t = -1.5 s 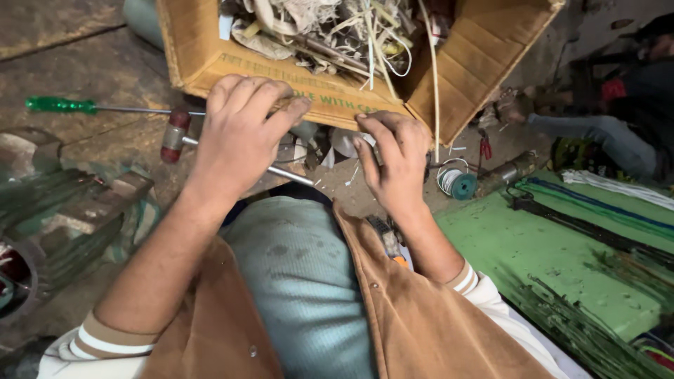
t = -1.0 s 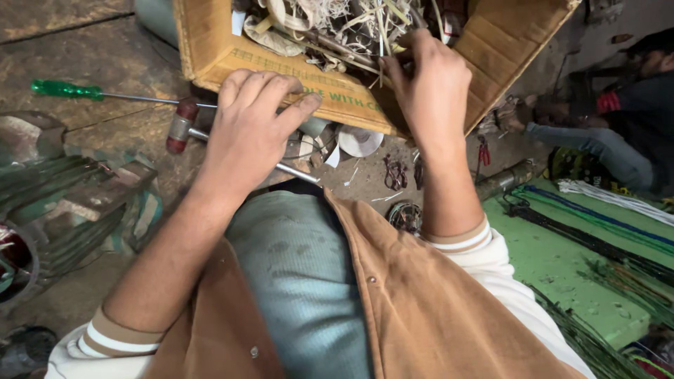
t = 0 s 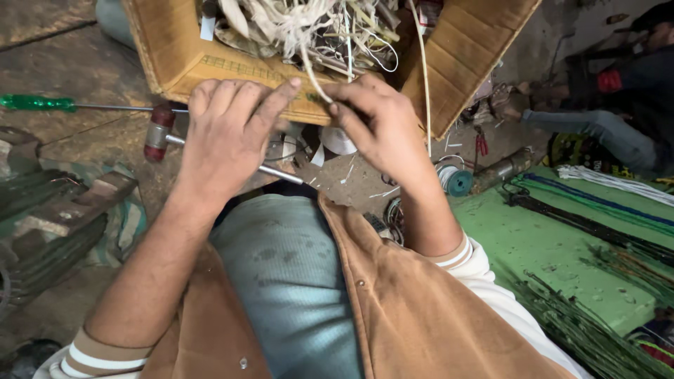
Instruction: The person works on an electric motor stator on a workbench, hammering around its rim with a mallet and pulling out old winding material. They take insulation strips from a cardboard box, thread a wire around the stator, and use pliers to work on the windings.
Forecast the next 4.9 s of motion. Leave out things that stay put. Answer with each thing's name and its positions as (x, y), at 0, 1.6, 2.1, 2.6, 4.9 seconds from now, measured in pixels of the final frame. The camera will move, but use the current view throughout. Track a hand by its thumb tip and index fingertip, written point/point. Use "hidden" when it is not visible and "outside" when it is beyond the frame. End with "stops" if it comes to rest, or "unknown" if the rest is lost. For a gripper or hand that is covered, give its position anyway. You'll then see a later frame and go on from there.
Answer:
cardboard box: (326, 51) (337, 66) (337, 66) (337, 66) (332, 51)
tangle of white insulation strips: (300, 29) (288, 46) (276, 51) (274, 54) (312, 33)
left hand: (278, 126)/(293, 86) (300, 126)/(293, 108) (300, 129)/(297, 106) (299, 128)/(298, 106) (313, 99)/(306, 78)
right hand: (336, 110)/(328, 89) (331, 88)/(316, 61) unknown

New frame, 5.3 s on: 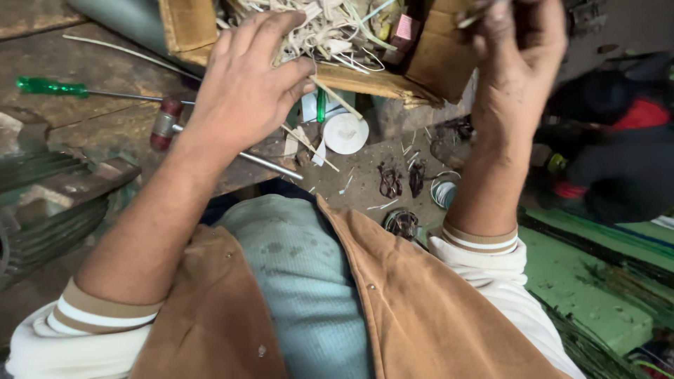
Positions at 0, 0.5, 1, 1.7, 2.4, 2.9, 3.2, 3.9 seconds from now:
cardboard box: (332, 40) (334, 36) outside stops
tangle of white insulation strips: (321, 29) (323, 26) outside stops
short beige insulation sleeve: (471, 19) (451, 10) (355, 73) (197, 176) (130, 260) (122, 277) (123, 227) outside
left hand: (311, 93)/(304, 75) (302, 77)/(308, 47) (264, 105)/(258, 87) outside (15, 308)/(8, 298) (27, 291)/outside (49, 280)/outside outside
right hand: outside/(490, 0) (444, 15)/(448, 4) (450, 42)/(449, 37) (149, 209)/(159, 195) (66, 303)/(91, 282) (69, 292)/(70, 294) (78, 260)/(86, 253) outside

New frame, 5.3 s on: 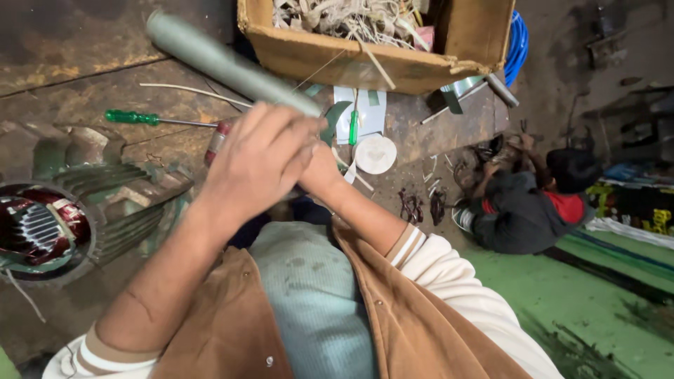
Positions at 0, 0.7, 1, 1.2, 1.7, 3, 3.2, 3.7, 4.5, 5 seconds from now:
short cream insulation sleeve: hidden hidden hidden outside (274, 43) (256, 208) (247, 264) (164, 357) outside outside
brass-handled scissors: hidden (282, 157) (301, 177) (307, 179) (321, 151) (300, 141) (298, 150) stops
copper lead wire: hidden hidden hidden hidden hidden hidden (212, 284) outside outside outside
left hand: (311, 150)/(314, 128) (383, 15)/(386, 7) (380, 4)/(382, 2) outside (244, 15)/outside (247, 214)/(241, 207) (238, 289)/(227, 287) outside outside (20, 348)/(12, 345)
right hand: (283, 156)/(280, 137) (288, 169)/(294, 160) (316, 195)/(320, 186) (327, 204)/(332, 194) (333, 195)/(325, 189) (320, 159)/(319, 150) (277, 222)/(256, 212) outside outside outside

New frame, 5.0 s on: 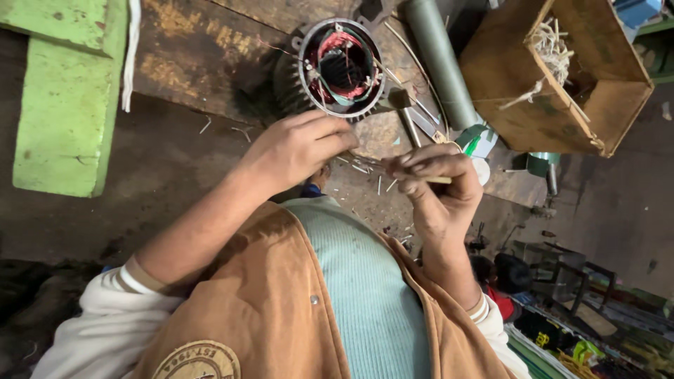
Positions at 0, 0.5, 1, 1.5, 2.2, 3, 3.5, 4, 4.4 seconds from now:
cardboard box: (556, 74) (556, 74) (556, 74) (556, 74) (556, 74) (609, 118) (599, 110) (589, 102) (579, 94)
short cream insulation sleeve: (427, 179) (359, 119) (354, 118) (354, 113) (336, 105) stops
copper lead wire: (363, 160) (342, 118) (354, 105) (358, 100) hidden hidden hidden hidden hidden
left hand: (334, 144)/(355, 136) (323, 115)/(336, 101) (334, 108)/(353, 98) (339, 91)/(358, 87) (246, 235)/(233, 226) (252, 277)/(239, 277) (266, 275)/(254, 275) (261, 284)/(249, 285) (262, 248)/(242, 248)
right hand: (401, 177)/(416, 170) (339, 129)/(351, 127) (368, 147)/(370, 131) (406, 153)/(409, 131) (419, 179)/(419, 171) (617, 111)/(648, 104) unknown

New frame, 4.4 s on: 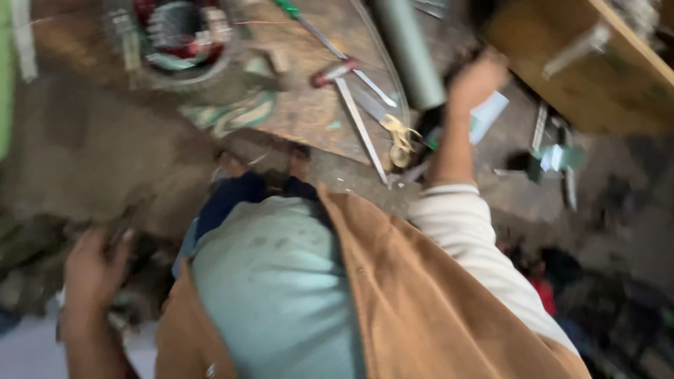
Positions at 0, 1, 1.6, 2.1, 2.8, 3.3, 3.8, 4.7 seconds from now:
flat metal scraping blade: hidden (231, 147) (177, 129) (116, 108) (124, 112) (126, 154) hidden hidden
copper lead wire: hidden (124, 171) (71, 141) (63, 151) (99, 113) (82, 152) (71, 150) (84, 142)
left hand: (132, 230)/(115, 228) (101, 194)/(118, 190) (77, 186)/(91, 186) (76, 188)/(87, 186) (110, 158)/(133, 160) (80, 202)/(78, 177) (78, 206)/(74, 180) (84, 198)/(76, 166)
right hand: (467, 41)/(489, 37) (261, 167)/(257, 154) (152, 161)/(125, 146) (150, 168)/(120, 141) (143, 127)/(136, 111) (148, 165)/(124, 142) (144, 158)/(119, 145) (142, 150)/(121, 134)

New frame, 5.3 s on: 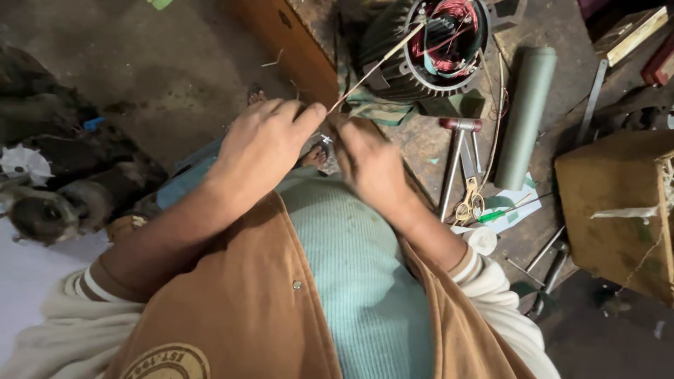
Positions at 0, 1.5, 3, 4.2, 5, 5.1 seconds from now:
flat metal scraping blade: hidden hidden (373, 71) (375, 70) (342, 103) (373, 72)
copper lead wire: (339, 102) (340, 86) (346, 84) (347, 81) stops
left hand: (297, 128)/(313, 108) (298, 118)/(309, 101) (302, 117)/(312, 100) (306, 123)/(320, 104) (298, 116)/(324, 94) (300, 118)/(324, 95)
right hand: (345, 135)/(353, 104) (351, 121)/(349, 100) (349, 121)/(355, 96) (360, 108)/(370, 91) (351, 111)/(358, 93) (354, 107)/(362, 95)

